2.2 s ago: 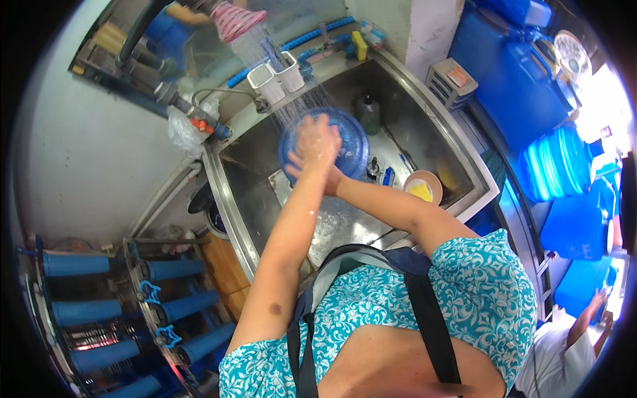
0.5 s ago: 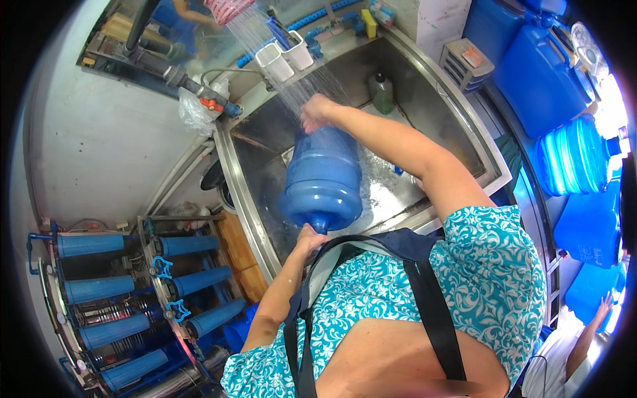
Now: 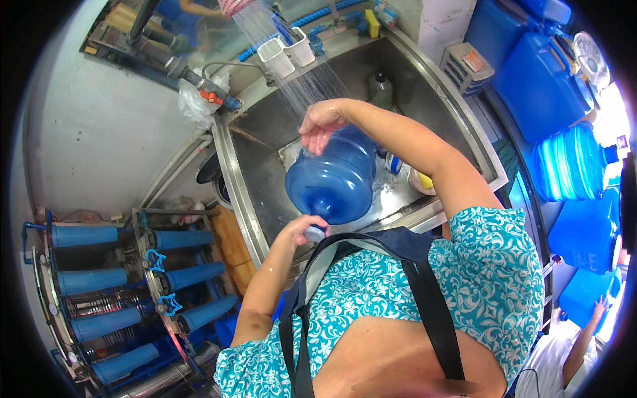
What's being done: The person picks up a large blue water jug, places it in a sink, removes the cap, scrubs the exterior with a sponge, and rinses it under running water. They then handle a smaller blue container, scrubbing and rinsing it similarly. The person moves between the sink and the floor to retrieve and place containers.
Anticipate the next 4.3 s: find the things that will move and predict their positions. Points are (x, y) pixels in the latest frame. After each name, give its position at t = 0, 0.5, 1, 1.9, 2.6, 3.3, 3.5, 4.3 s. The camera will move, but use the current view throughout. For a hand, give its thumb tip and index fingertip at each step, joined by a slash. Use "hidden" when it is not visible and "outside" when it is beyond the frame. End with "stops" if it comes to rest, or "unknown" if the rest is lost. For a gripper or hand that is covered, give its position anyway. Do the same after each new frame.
large blue water jug: (332, 176) (311, 153) (307, 137) (306, 145) (314, 148) (325, 143) (324, 146) (314, 149)
small translucent jug cap: (315, 234) (309, 154) (331, 92) (328, 119) (342, 130) (311, 101) (311, 96) (295, 106)
blue plastic cap opener tool: (284, 30) (284, 30) (284, 30) (284, 30) (285, 23) (305, 61) (299, 82) hidden
left hand: (326, 223)/(325, 220) (297, 140)/(300, 151) (336, 89)/(322, 86) (340, 128)/(331, 115) (354, 140)/(346, 128) (329, 105)/(323, 108) (321, 103)/(318, 111) (292, 101)/(294, 99)
right hand: (301, 126)/(306, 137) (287, 108)/(288, 111) (339, 75)/(328, 84) (352, 167)/(333, 161) (279, 39)/(280, 23) (290, 48)/(305, 24) (303, 96)/(299, 68) (325, 129)/(299, 97)

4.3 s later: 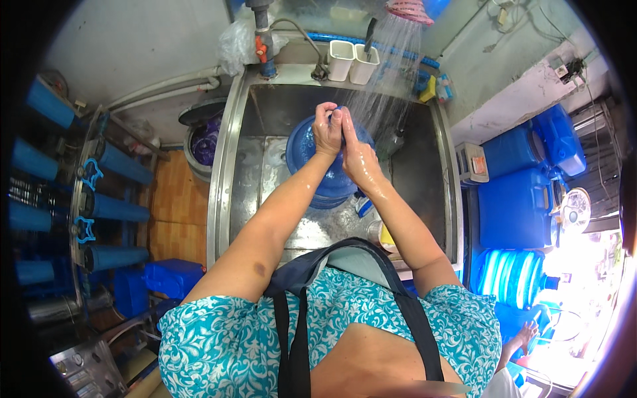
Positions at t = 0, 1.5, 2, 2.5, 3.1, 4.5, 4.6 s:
large blue water jug: (326, 161) (332, 161) (333, 164) (331, 165) (333, 162) (342, 165) (343, 165)
small translucent jug cap: (335, 113) (353, 116) (358, 123) (359, 124) (358, 105) (389, 231) (389, 231)
left hand: (337, 108)/(333, 106) (336, 102)/(360, 109) (361, 113)/(365, 112) (336, 103)/(343, 118) (355, 132)/(348, 121) (365, 152)/(353, 122) (366, 153)/(355, 123)
right hand: (347, 150)/(347, 110) (356, 105)/(355, 99) (371, 113)/(360, 109) (369, 113)/(354, 115) (370, 100)/(360, 97) (350, 125)/(357, 127) (350, 123)/(356, 126)

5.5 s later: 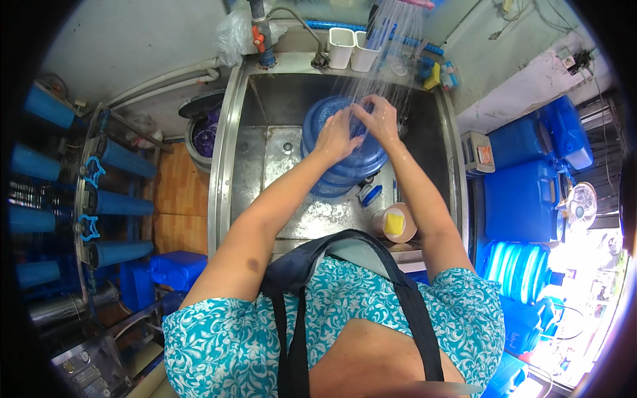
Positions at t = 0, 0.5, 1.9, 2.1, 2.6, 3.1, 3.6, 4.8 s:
large blue water jug: (343, 147) (328, 156) (330, 130) (337, 137) (330, 118) (332, 127) (337, 144) (333, 127)
left hand: (359, 136)/(351, 108) (274, 153)/(271, 154) (269, 161)/(286, 160) (276, 161)/(293, 163) (258, 162)/(284, 159) (260, 162)/(287, 159) (280, 164)/(297, 170) (264, 160)/(294, 163)
right hand: (353, 108)/(365, 106) (344, 108)/(359, 108) (365, 47)/(363, 37) (369, 49)/(365, 40) (396, 48)/(404, 36) (373, 48)/(369, 31) (361, 48)/(368, 46) (358, 43)/(363, 23)

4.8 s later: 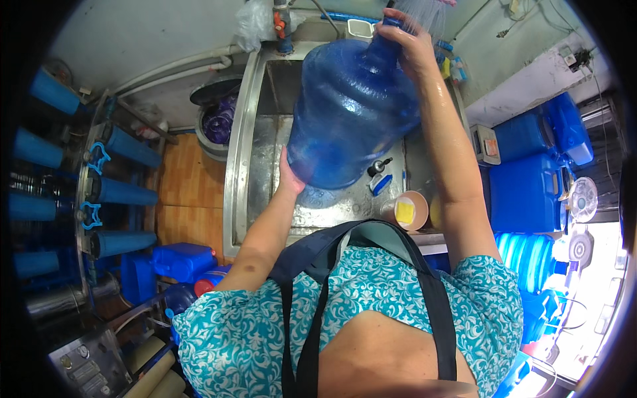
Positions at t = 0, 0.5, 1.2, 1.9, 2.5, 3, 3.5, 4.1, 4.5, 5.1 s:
large blue water jug: (352, 111) (352, 116) (373, 111) (475, 128) (481, 125) (444, 112) (348, 141) (337, 150) (345, 143) (334, 131)
left hand: (279, 145)/(308, 150) (268, 148)/(301, 154) (392, 76)/(382, 36) (513, 158)/(546, 126) (496, 159)/(539, 135) (446, 156)/(506, 109) (280, 137)/(283, 137) (352, 101)/(356, 92) (364, 121)/(373, 117) (372, 145)/(384, 127)
right hand: (384, 31)/(387, 14) (394, 35)/(384, 18) (408, 154)/(398, 152) (408, 150)/(393, 145) (421, 147)/(403, 141) (427, 143)/(409, 136) (434, 121)/(434, 123) (334, 172)/(326, 148) (369, 158)/(358, 135) (341, 143)/(341, 116)

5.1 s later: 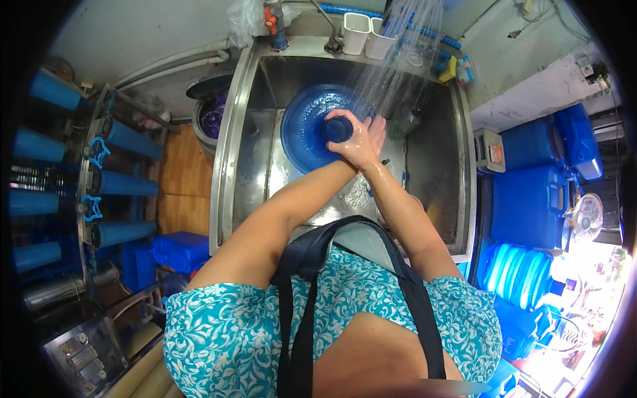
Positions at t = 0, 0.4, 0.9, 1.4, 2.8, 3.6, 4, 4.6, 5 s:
large blue water jug: (326, 131) (343, 129) (337, 138) (335, 117) (370, 127) (392, 127) (395, 141) (397, 128) (395, 136)
left hand: (368, 146)/(381, 127) (317, 152)/(316, 128) (281, 148)/(296, 156) (275, 147)/(293, 160) (348, 183)/(393, 127) (331, 112)/(336, 110) (347, 68)/(367, 77) (340, 96)/(343, 92) (352, 72)/(371, 80)
right hand: (331, 146)/(332, 118) (357, 138)/(359, 113) (367, 48)/(371, 23) (363, 28)/(369, 17) (436, 130)/(415, 129) (393, 98)/(388, 63) (361, 145)/(339, 110) (393, 91)/(392, 60) (360, 107)/(360, 73)

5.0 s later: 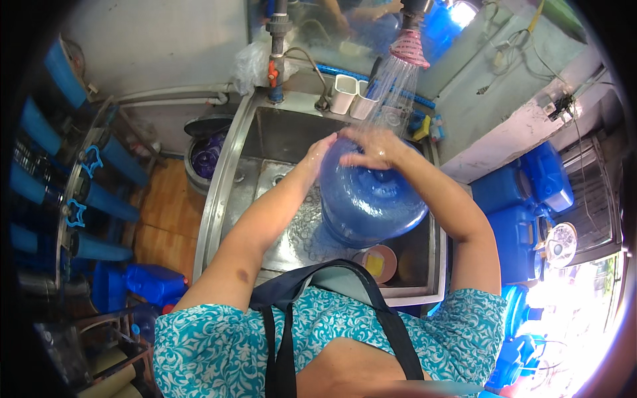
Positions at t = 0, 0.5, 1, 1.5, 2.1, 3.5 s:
large blue water jug: (371, 189) (379, 184) (369, 181) (383, 178) (371, 169) (399, 224)
left hand: (337, 130)/(353, 139) (327, 139)/(340, 138) (308, 104)/(316, 119) (271, 64)/(274, 79) (321, 106)/(318, 119) (338, 209)/(343, 199)
right hand: (343, 161)/(345, 132) (367, 156)/(363, 128) (353, 136)/(371, 118) (425, 177)/(441, 167) (372, 198)/(414, 190) (450, 233)/(432, 216)

